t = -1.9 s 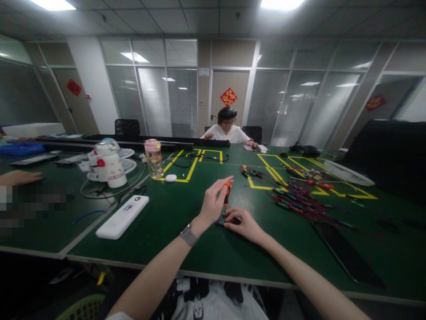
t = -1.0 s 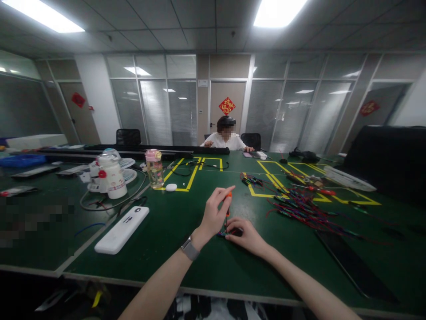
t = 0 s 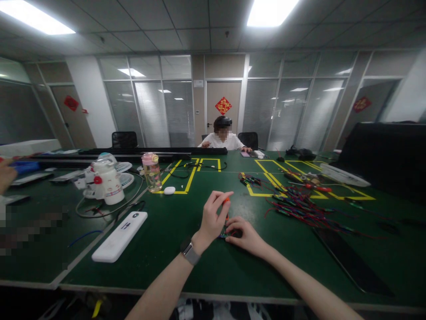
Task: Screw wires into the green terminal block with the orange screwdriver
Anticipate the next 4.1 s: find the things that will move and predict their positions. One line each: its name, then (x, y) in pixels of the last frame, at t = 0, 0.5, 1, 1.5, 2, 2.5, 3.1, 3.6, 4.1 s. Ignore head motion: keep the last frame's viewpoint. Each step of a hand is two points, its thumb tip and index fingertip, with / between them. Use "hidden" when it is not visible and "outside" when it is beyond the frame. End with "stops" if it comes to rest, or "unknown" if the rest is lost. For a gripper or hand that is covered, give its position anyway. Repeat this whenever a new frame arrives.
left hand: (227, 202)/(233, 194) (220, 201)/(225, 191) (216, 206)/(221, 194) (221, 217)/(220, 201) (223, 221)/(224, 204) (213, 206)/(217, 194) (221, 202)/(224, 191) (219, 200)/(222, 190) (220, 205)/(222, 192)

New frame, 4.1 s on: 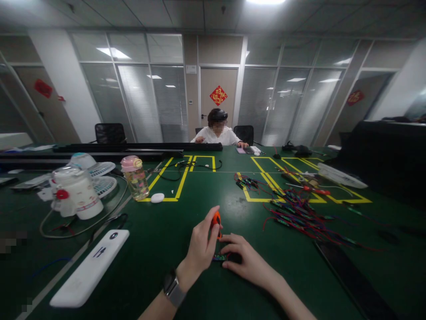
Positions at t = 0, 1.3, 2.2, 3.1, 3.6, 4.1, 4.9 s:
left hand: (215, 224)/(218, 207) (207, 219)/(212, 204) (222, 218)/(227, 206) (219, 217)/(220, 204) (225, 222)/(224, 210) (220, 219)/(226, 210) (223, 224)/(226, 215)

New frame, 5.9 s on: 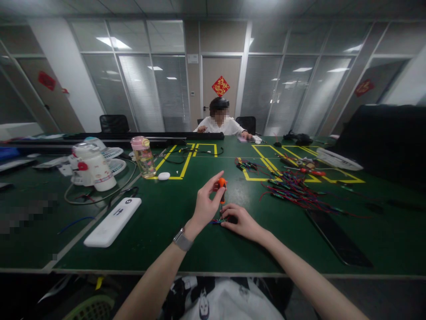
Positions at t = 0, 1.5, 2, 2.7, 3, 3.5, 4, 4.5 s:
right hand: (222, 225)/(221, 222) (222, 225)/(223, 224) (223, 224)/(223, 224) (223, 225)/(223, 224) (229, 205)/(227, 209) unknown

